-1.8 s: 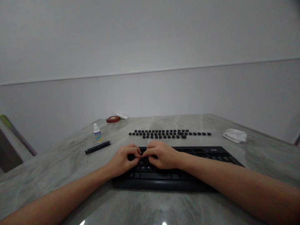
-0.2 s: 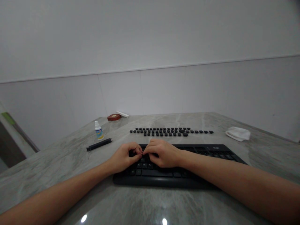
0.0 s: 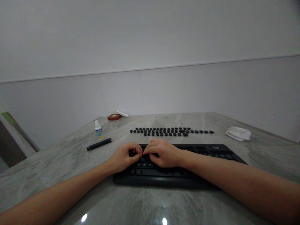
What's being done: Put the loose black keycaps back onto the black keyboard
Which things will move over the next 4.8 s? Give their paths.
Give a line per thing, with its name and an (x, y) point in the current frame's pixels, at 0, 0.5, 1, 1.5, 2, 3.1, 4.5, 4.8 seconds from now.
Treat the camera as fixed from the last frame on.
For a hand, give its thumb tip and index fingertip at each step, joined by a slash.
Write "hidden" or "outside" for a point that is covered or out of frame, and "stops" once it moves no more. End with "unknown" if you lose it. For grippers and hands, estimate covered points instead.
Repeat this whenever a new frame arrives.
left hand: (141, 155)/(141, 157) (141, 156)/(143, 152) (141, 156)/(140, 157) (141, 154)/(142, 155) (140, 156)/(140, 160) (141, 156)/(142, 163) (133, 152)/(141, 156) (134, 152)/(142, 155)
right hand: (151, 155)/(143, 157) (150, 155)/(143, 158) (151, 155)/(143, 157) (151, 155)/(143, 157) (150, 155)/(143, 157) (150, 161)/(147, 164) (149, 135)/(144, 135) (149, 136)/(144, 137)

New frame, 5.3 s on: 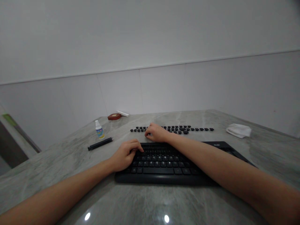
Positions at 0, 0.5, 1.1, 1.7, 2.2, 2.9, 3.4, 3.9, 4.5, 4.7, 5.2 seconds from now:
black keycap: (146, 136) (146, 136) (150, 151) (149, 152) stops
left hand: (136, 150)/(143, 154) (136, 150)/(143, 154) (137, 151)/(143, 154) (140, 155)/(149, 156) (139, 156)/(149, 156) (139, 155)/(148, 155) (139, 155)/(148, 156) (139, 155)/(148, 154) (138, 155)/(149, 156) (138, 155)/(148, 157) (138, 156)/(149, 159)
right hand: (148, 137)/(146, 137) (148, 136)/(144, 138) (151, 152)/(150, 152) (151, 153)/(148, 155) (152, 153)/(148, 156) (150, 155)/(148, 156) (150, 154)/(148, 157) (151, 153)/(149, 157) (151, 153)/(150, 156) (152, 152)/(150, 156) (157, 153)/(151, 157)

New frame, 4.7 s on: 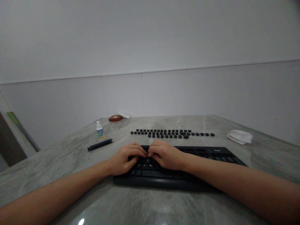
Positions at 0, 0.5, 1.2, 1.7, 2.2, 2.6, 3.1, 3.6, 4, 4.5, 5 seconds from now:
right hand: (151, 155)/(150, 158) (157, 156)/(150, 159) (157, 157)/(151, 161) (157, 157)/(150, 161) (150, 157)/(149, 159) (149, 158)/(149, 159) (152, 157)/(148, 159) (149, 158)/(149, 159) (150, 157)/(148, 157) (150, 157)/(149, 159) (158, 152)/(147, 155)

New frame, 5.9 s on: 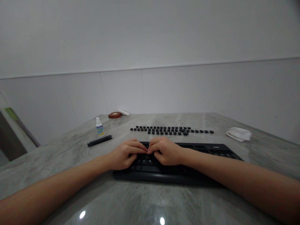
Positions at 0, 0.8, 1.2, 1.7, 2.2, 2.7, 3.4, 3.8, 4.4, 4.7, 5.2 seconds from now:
black keycap: (149, 133) (149, 133) (149, 133) (149, 132) (148, 134) (147, 135) (155, 144) (150, 151) stops
left hand: (136, 154)/(150, 156) (137, 156)/(146, 160) (137, 153)/(146, 154) (137, 153)/(146, 154) (137, 153)/(146, 155) (137, 152)/(146, 154) (140, 153)/(148, 155) (140, 157)/(151, 159) stops
right hand: (156, 152)/(147, 156) (153, 155)/(151, 160) (158, 141)/(152, 141) (152, 132)/(150, 133) (151, 136)/(151, 138) (149, 138)/(144, 137) (155, 149)/(149, 144) (153, 153)/(150, 152) (154, 155)/(153, 155) (154, 153)/(152, 155) (154, 152)/(153, 153)

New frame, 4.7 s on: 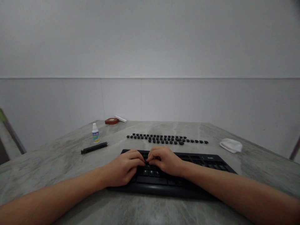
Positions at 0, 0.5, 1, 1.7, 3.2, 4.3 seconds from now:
left hand: (135, 167)/(147, 169) (135, 166)/(148, 168) (136, 164)/(147, 158) (136, 164)/(147, 159) (136, 166)/(150, 166) (136, 167)/(151, 166)
right hand: (150, 163)/(148, 164) (150, 161)/(149, 163) (151, 161)/(149, 163) (151, 162)/(148, 162) (158, 157)/(149, 162) (156, 162)/(147, 167)

